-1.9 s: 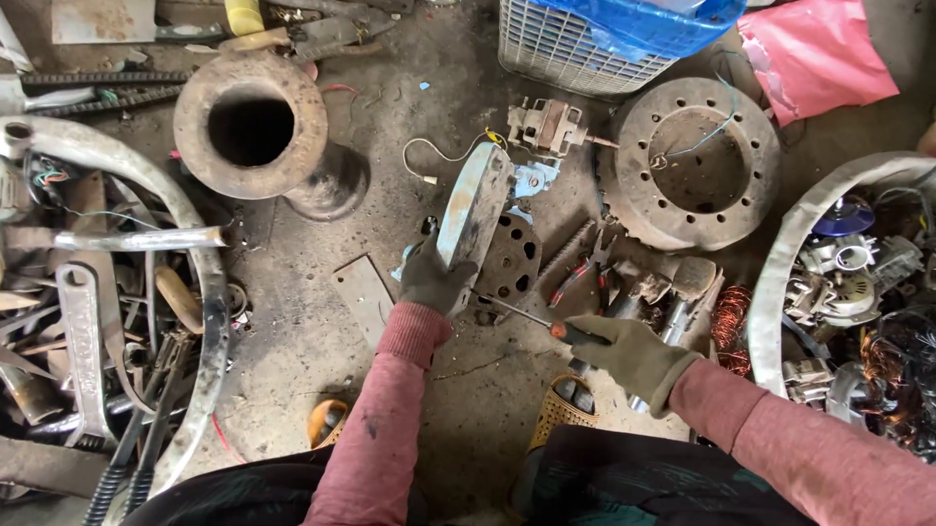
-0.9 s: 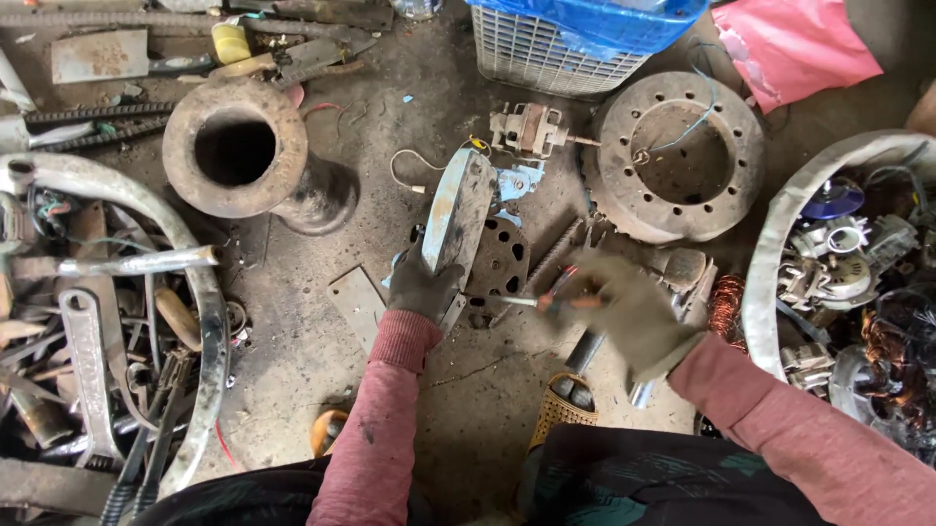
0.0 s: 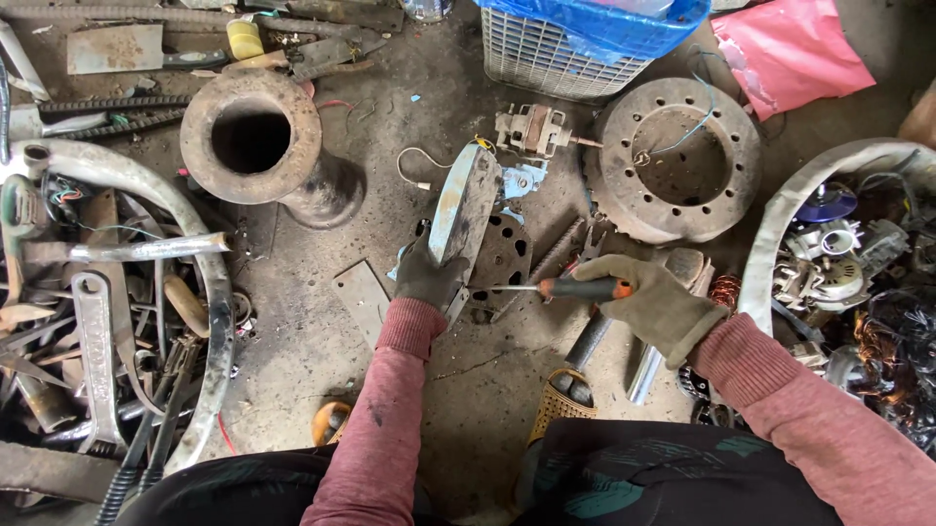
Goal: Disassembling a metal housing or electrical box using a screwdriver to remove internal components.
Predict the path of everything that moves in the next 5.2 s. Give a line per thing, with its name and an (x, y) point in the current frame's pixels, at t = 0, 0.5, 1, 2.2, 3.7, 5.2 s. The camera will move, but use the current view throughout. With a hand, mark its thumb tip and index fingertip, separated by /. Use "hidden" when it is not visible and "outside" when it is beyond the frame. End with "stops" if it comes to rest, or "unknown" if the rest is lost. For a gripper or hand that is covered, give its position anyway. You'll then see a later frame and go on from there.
light blue housing: (455, 213) (458, 215) (461, 214) (459, 212) (456, 214) (431, 147)
dusty grey-black cover panel: (475, 216) (478, 218) (481, 220) (479, 216) (477, 217) (467, 133)
small grey metal plate: (456, 305) (457, 305) (461, 306) (459, 303) (457, 302) (524, 265)
left hand: (465, 264)/(427, 224) (465, 264)/(436, 232) (467, 264)/(430, 225) (467, 262)/(430, 226) (465, 263)/(433, 229) (480, 225)/(437, 182)
right hand: (595, 318)/(573, 285) (572, 306)/(574, 280) (581, 304)/(579, 275) (596, 283)/(596, 285) (580, 283)/(568, 284) (510, 238)/(514, 224)

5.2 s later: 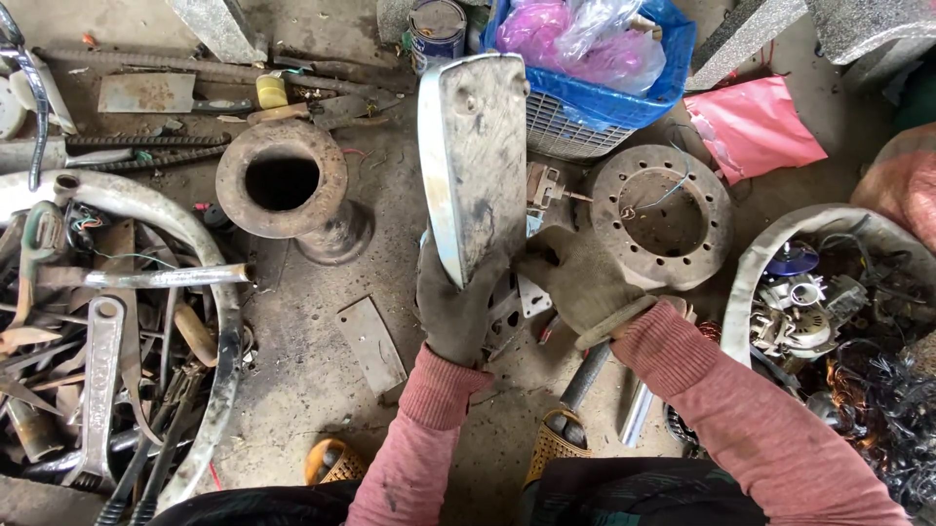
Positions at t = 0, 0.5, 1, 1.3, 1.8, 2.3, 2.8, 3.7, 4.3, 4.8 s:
light blue housing: (456, 183) (484, 195) (455, 178) (444, 175) (463, 179) (445, 177) (465, 179) (454, 176) (449, 177) (468, 178)
dusty grey-black cover panel: (488, 172) (513, 192) (488, 172) (477, 159) (497, 164) (475, 160) (502, 157) (488, 158) (482, 162) (500, 162)
small grey metal plate: (532, 292) (527, 269) (522, 245) (523, 228) (542, 230) (503, 254) (515, 256) (512, 253) (509, 250) (520, 254)
left hand: (497, 253)/(459, 214) (481, 265)/(483, 228) (484, 255)/(470, 227) (488, 251)/(454, 211) (511, 264)/(464, 219) (496, 257)/(461, 219) (509, 257)/(462, 210) (501, 256)/(457, 213) (500, 256)/(473, 217) (507, 257)/(480, 213)
right hand: (521, 267)/(523, 255) (521, 292)/(535, 294) (523, 285)/(530, 270) (534, 271)/(530, 264) (549, 270)/(542, 257) (532, 276)/(537, 254) (534, 269)/(548, 256) (533, 273)/(534, 263) (553, 269)/(546, 259) (558, 281)/(536, 279)

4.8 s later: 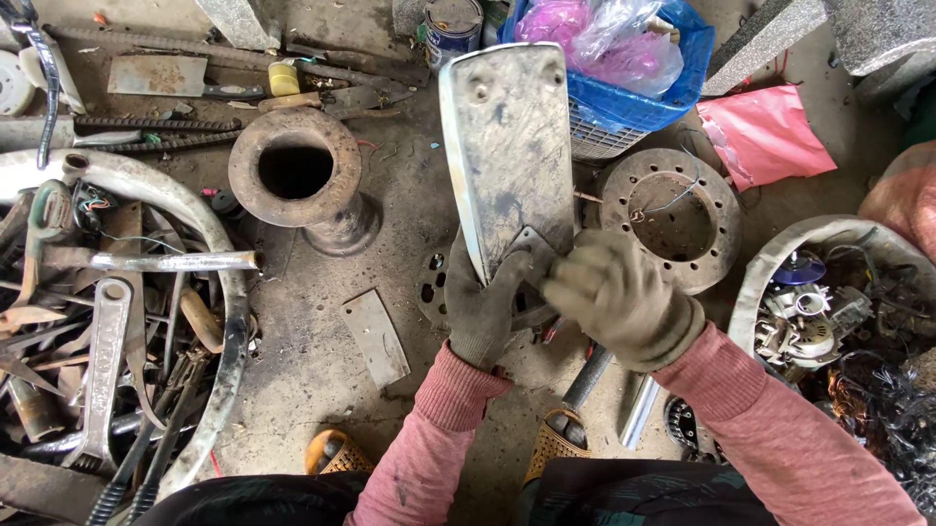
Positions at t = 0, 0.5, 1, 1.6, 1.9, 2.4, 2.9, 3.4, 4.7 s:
light blue housing: (483, 175) (462, 184) (441, 194) (433, 190) (484, 165) (438, 197) (445, 249) (443, 257) (445, 269)
orange and black screwdriver: (493, 318) (493, 318) (493, 318) (493, 318) (493, 318) (493, 318) (488, 285) (659, 291) (671, 292)
dusty grey-black cover panel: (516, 161) (490, 173) (467, 186) (454, 181) (505, 170) (466, 204) (461, 247) (463, 266) (473, 275)
small grey metal plate: (532, 254) (532, 260) (515, 274) (519, 288) hidden hidden hidden hidden hidden
left hand: (519, 256)/(493, 211) (510, 255)/(478, 233) (489, 249)/(460, 229) (488, 267)/(455, 238) (494, 239)/(482, 202) (452, 233)/(433, 203) (438, 291)/(432, 289) (440, 328)/(430, 274) (452, 339)/(447, 287)
right hand: (570, 282)/(548, 279) (544, 284)/(543, 236) (516, 319)/(520, 268) (526, 325)/(522, 308) (778, 359)/(796, 363) outside/(874, 473) (472, 334)/(465, 313) (630, 331)/(628, 325) (501, 326)/(501, 285)

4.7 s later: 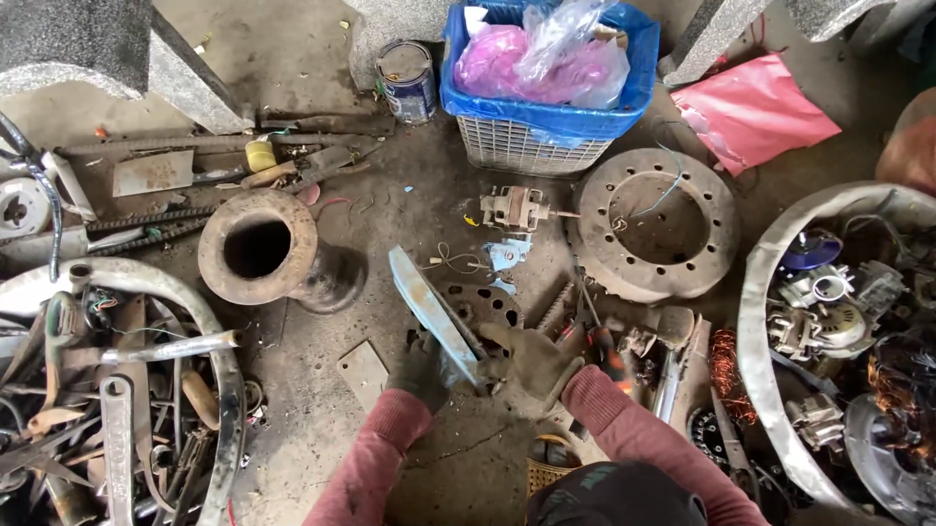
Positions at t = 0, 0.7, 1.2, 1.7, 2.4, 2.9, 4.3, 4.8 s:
light blue housing: (430, 314) (425, 301) (420, 288) (424, 306) (435, 299) (425, 302) (438, 323) (454, 340)
dusty grey-black cover panel: (455, 319) (452, 307) (449, 292) (486, 282) (520, 288) (525, 323) (487, 294) (502, 295)
white power cord: hidden hidden hidden (435, 317) (440, 307) (425, 313) hidden (470, 342)
left hand: (445, 383)/(434, 331) (487, 333)/(418, 303) (455, 324)/(411, 310) (415, 337)/(392, 292) (416, 316)/(405, 283) (379, 315)/(383, 282) (433, 320)/(410, 287) (435, 326)/(426, 310)
right hand: (479, 371)/(482, 325) (476, 344)/(483, 339) (468, 364)/(478, 293) (519, 309)/(537, 304) (559, 304)/(577, 296) (564, 339)/(579, 338) (538, 352)/(534, 330) (523, 305)/(546, 260)

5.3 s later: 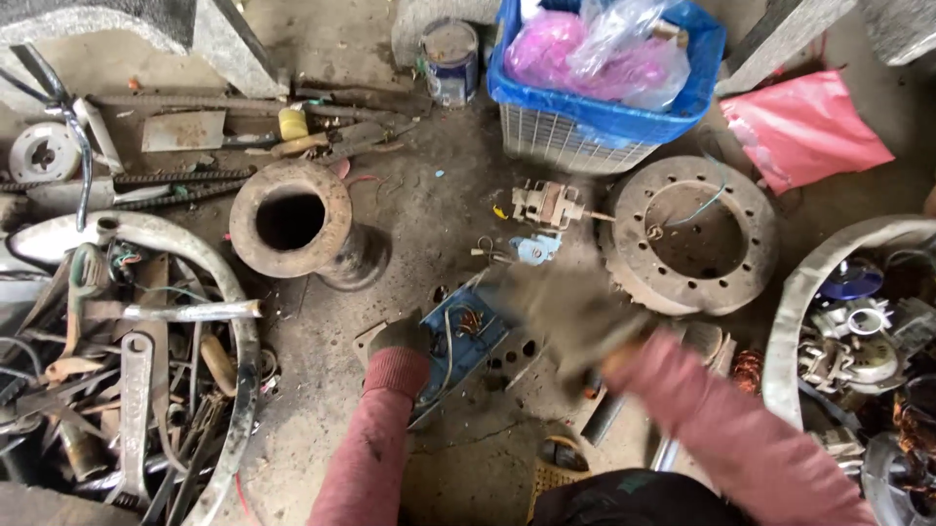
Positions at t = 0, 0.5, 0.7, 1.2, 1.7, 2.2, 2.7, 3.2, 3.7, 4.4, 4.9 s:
light blue housing: (453, 343) (439, 356) (438, 352) (483, 282) (345, 165) (360, 196) (451, 242) (504, 293) (498, 314) (497, 345) (498, 348)
dusty grey-black cover panel: (529, 300) (535, 310) (555, 298) (798, 351) (521, 313) hidden hidden hidden hidden hidden hidden
white power cord: (448, 351) (438, 354) (434, 355) (475, 286) (373, 182) (395, 221) (461, 259) (537, 389) (518, 302) (496, 355) (476, 385)
left hand: (415, 341)/(414, 336) (412, 360)/(410, 348) (410, 338)/(407, 329) (448, 260)/(442, 242) (299, 195)/(295, 166) (321, 224)/(345, 215) (417, 258)/(414, 234) (493, 294)/(460, 257) (490, 317)/(476, 308) (478, 300)/(473, 276) (464, 305)/(457, 300)
right hand: (524, 284)/(527, 296) (580, 293)/(593, 285) (619, 301)/(625, 294) (893, 382)/(906, 376) (617, 288)/(613, 273) (503, 282)/(500, 257) (525, 346)/(525, 286) (491, 318)/(497, 332) (513, 322)/(507, 323) (500, 312)/(483, 304) (466, 364)/(483, 381)

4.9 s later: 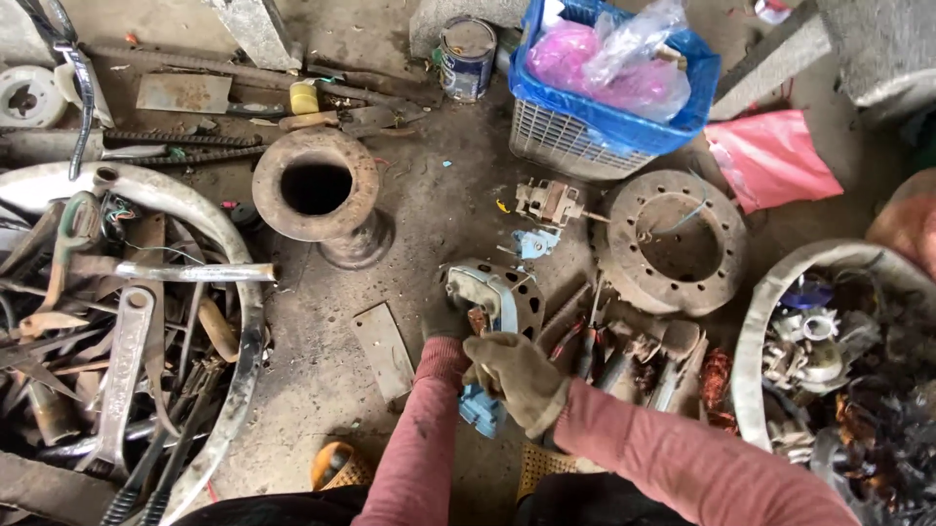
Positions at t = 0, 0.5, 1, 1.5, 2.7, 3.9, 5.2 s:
light blue housing: (483, 339) (462, 326) (472, 317) (470, 311) (411, 303) (515, 320) (488, 257)
white power cord: (480, 365) (565, 277) (532, 297) (568, 300) hidden (679, 187) (734, 245)
left hand: (452, 295)/(444, 291) (425, 270)/(424, 266) (439, 264)/(433, 257) (436, 269)/(424, 252) (379, 280)/(377, 261) (476, 285)/(477, 295) (384, 267)/(398, 211)
right hand: (470, 344)/(486, 361) (541, 302)/(553, 292) (509, 341)/(505, 285) (574, 320)/(577, 290) (573, 389)/(576, 387) (714, 225)/(721, 219) (554, 287)/(544, 213)

